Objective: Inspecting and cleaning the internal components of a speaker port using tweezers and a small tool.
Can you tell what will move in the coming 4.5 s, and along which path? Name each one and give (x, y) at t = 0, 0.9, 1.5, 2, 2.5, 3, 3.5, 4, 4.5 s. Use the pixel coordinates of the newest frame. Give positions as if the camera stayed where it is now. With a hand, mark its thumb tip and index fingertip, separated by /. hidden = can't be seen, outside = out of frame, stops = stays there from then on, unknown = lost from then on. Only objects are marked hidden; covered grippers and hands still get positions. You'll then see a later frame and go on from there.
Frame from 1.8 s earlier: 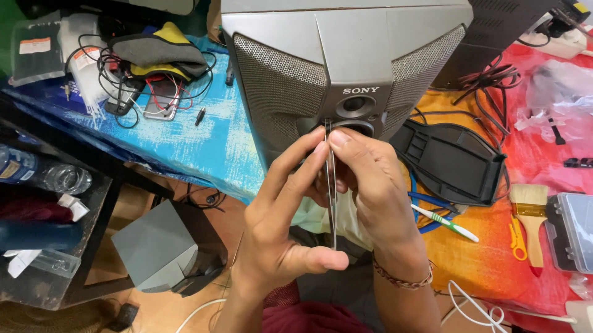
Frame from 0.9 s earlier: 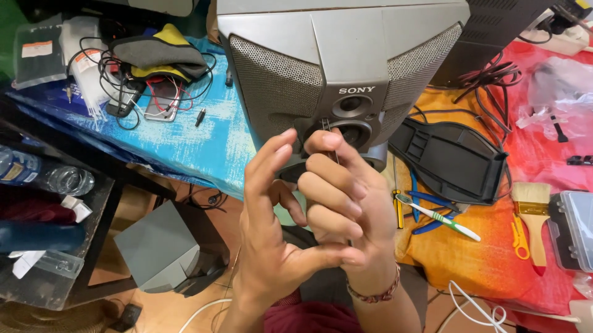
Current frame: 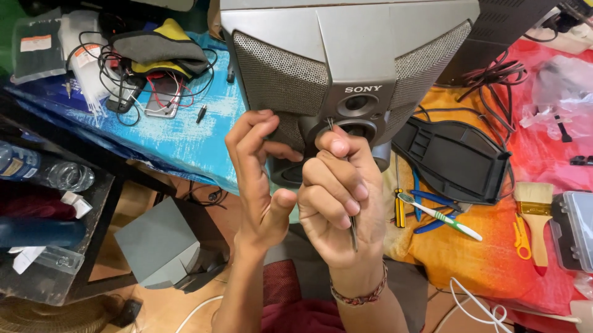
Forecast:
left hand: (281, 200)/(274, 123) (278, 190)/(276, 123) (279, 190)/(276, 124) (276, 191)/(277, 123) (277, 186)/(282, 126) (273, 185)/(282, 128) (273, 181)/(282, 128) stops
right hand: (338, 135)/(346, 152) (337, 140)/(336, 162) (338, 137)/(338, 157) (337, 134)/(342, 154) (337, 130)/(343, 156) (336, 132)/(349, 162) (338, 137)/(340, 168) (337, 136)/(338, 165) (337, 132)/(336, 158)

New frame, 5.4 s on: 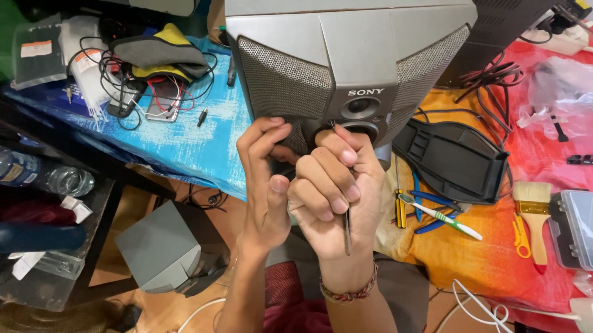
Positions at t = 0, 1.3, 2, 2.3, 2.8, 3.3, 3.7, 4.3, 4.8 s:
metal tweezers: (344, 189) (359, 200) (404, 175) (398, 184) (416, 182) (423, 148) (361, 197) (366, 176) (363, 183)
left hand: (271, 182)/(288, 130) (321, 165)/(323, 176) (313, 182)/(320, 178) (341, 198)/(342, 191) (333, 197)/(334, 197) (277, 180)/(238, 203) (350, 204)/(306, 232) (320, 209)/(313, 209) (352, 224)/(353, 226)
right hand: (340, 132)/(353, 164) (369, 188)/(344, 182) (419, 185)/(396, 166) (409, 193)/(387, 176) (400, 193)/(383, 176) (429, 151)/(421, 172) (366, 221)/(365, 229) (373, 197)/(387, 212) (359, 203)/(358, 219)

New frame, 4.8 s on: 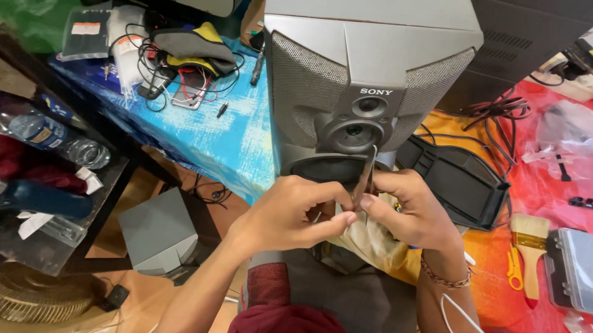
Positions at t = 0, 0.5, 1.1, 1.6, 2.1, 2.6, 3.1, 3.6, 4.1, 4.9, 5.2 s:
metal tweezers: (365, 178) (375, 166) (379, 178) (400, 173) (377, 171) (362, 180) (366, 183) (374, 174) (374, 174) stops
left hand: (350, 213)/(351, 215) (336, 192)/(343, 193) (336, 181)/(339, 183) (319, 176)/(311, 152) (320, 183)/(313, 155) (320, 184)/(313, 158) (320, 186)/(314, 160) (321, 186)/(315, 160) (321, 184)/(314, 161) (323, 184)/(316, 160) (374, 227)/(357, 186)
right hand: (359, 195)/(356, 211) (361, 192)/(358, 197) (351, 198)/(349, 173) (367, 149)/(382, 147) (356, 140)/(363, 146) (342, 139)/(340, 143) (364, 135)/(345, 138) (351, 130)/(356, 134) stops

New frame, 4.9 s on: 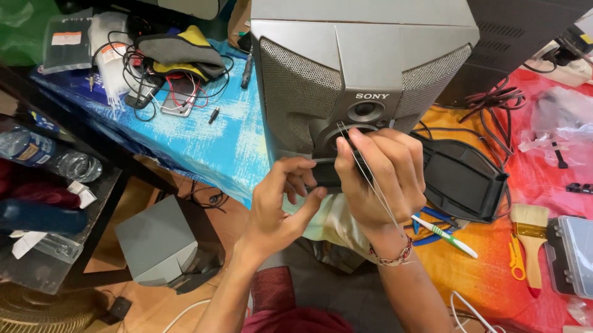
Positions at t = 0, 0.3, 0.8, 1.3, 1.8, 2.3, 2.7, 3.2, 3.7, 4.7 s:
metal tweezers: (370, 178) (370, 177) (366, 184) (362, 178) (356, 179) (352, 180) (351, 180) (355, 183) (355, 180) (344, 126)
left hand: (322, 189)/(313, 166) (377, 234)/(357, 193) (394, 243)/(389, 224) (390, 235)/(386, 220) (379, 234)/(376, 221) (361, 227)/(365, 221) (364, 235)/(366, 213) (380, 247)/(341, 143) (377, 245)/(339, 137) (339, 245)/(290, 150)
right hand: (345, 135)/(353, 135) (347, 139)/(354, 134) (344, 141)/(351, 136) (341, 139)/(349, 137) (340, 137)/(349, 138) (341, 129)/(347, 144) (337, 135)/(346, 140) (345, 142)/(350, 139) (368, 149)/(337, 176) (344, 136)/(358, 159)

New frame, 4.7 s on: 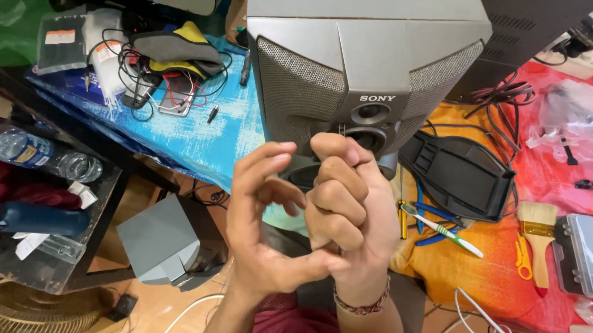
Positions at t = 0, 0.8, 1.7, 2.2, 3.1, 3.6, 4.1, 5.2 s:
metal tweezers: (342, 132) (338, 190) (338, 188) (365, 212) (478, 269) (520, 265) (511, 261) (331, 212)
black plastic tray: (460, 177) (460, 177) (460, 177) (460, 177) (460, 177) (460, 177) (492, 157) (424, 163)
left hand: (337, 261)/(285, 159) (294, 161)/(272, 122) (298, 161)/(274, 123) (351, 184)/(351, 164) (479, 230)/(477, 235) (481, 192)/(482, 194) (488, 191)/(493, 186) (295, 193)/(299, 191)
right hand: (343, 142)/(358, 167) (348, 134)/(356, 170) (359, 154)/(342, 177) (353, 189)/(351, 201) (479, 254)/(456, 254) (530, 251)/(506, 244) (520, 252)/(506, 237) (339, 210)/(333, 205)

